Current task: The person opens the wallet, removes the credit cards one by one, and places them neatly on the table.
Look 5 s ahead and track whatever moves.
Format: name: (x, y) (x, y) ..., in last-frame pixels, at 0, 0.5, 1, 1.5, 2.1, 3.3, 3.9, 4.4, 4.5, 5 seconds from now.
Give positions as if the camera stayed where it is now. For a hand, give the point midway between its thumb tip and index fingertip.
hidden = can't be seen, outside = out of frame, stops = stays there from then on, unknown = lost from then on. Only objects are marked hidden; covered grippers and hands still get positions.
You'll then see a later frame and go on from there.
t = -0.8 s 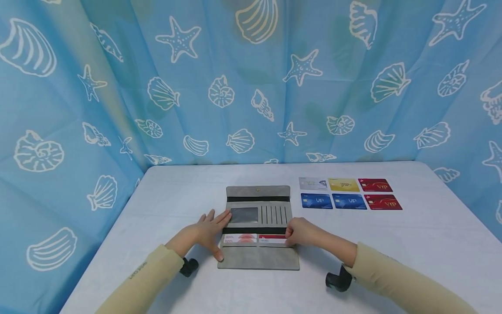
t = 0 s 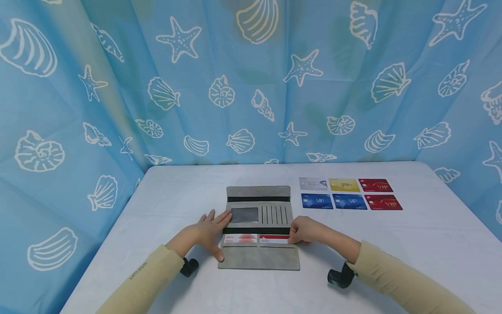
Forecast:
silver VIP card: (275, 241) (277, 235) (275, 232) (280, 221) (298, 214) (320, 219) stops
right hand: (292, 237) (292, 228) (290, 222) (296, 211) (312, 204) (332, 212) (332, 214) stops

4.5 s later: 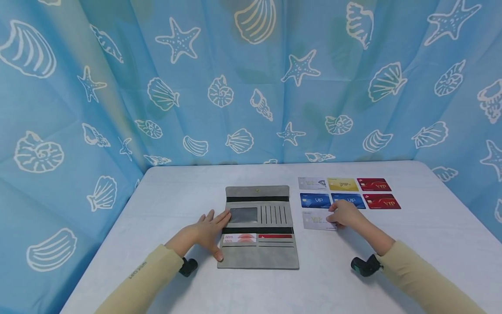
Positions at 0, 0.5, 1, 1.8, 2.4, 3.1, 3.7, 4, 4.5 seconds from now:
right hand: (330, 215) (330, 216) (330, 216) (308, 224) (294, 231) (293, 232) (292, 233) (292, 232) (292, 225)

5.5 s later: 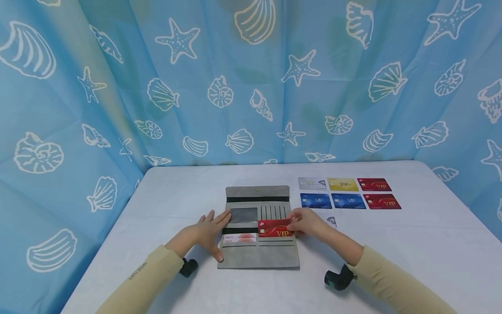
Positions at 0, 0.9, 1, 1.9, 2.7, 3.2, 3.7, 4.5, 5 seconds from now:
red VIP card: (275, 229) (291, 213) (293, 213) (324, 211) (353, 212) (360, 220) (359, 223) stops
right hand: (289, 220) (305, 204) (306, 204) (335, 202) (363, 202) (371, 208) (369, 213) (366, 219) (365, 220)

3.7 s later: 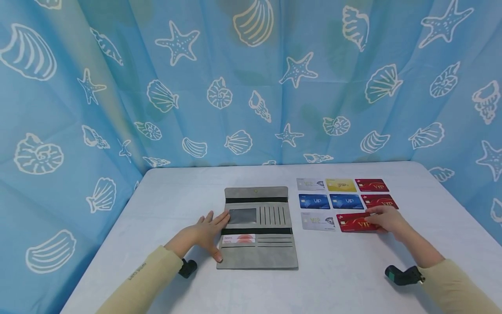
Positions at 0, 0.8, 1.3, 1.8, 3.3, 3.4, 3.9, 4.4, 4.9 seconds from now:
right hand: (366, 213) (364, 219) (363, 220) (362, 218) (307, 203) (299, 204) (281, 207) (268, 213) (258, 219)

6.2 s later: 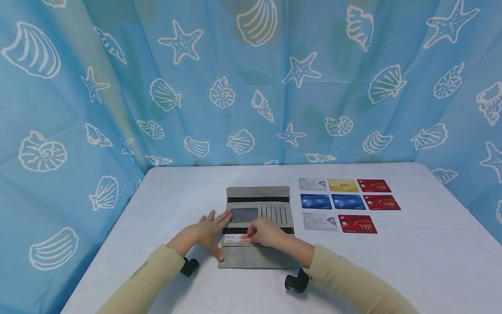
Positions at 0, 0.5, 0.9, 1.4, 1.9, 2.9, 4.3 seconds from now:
white card with pink circles: (240, 240) (240, 240) (240, 240) (240, 240) (240, 240) (241, 235) (244, 227)
right hand: (253, 237) (254, 238) (255, 238) (255, 238) (255, 237) (255, 226) (259, 220)

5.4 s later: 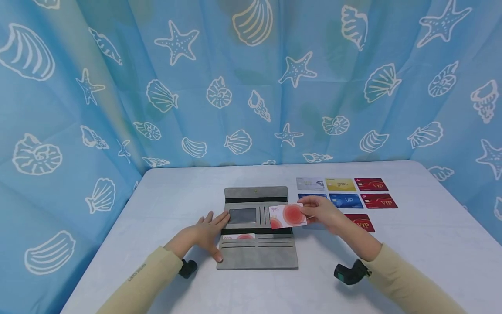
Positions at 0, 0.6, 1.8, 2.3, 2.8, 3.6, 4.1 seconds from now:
white card with pink circles: (288, 215) (319, 210) (375, 210) hidden hidden (390, 220) (390, 222)
right hand: (300, 203) (329, 197) (383, 198) unknown

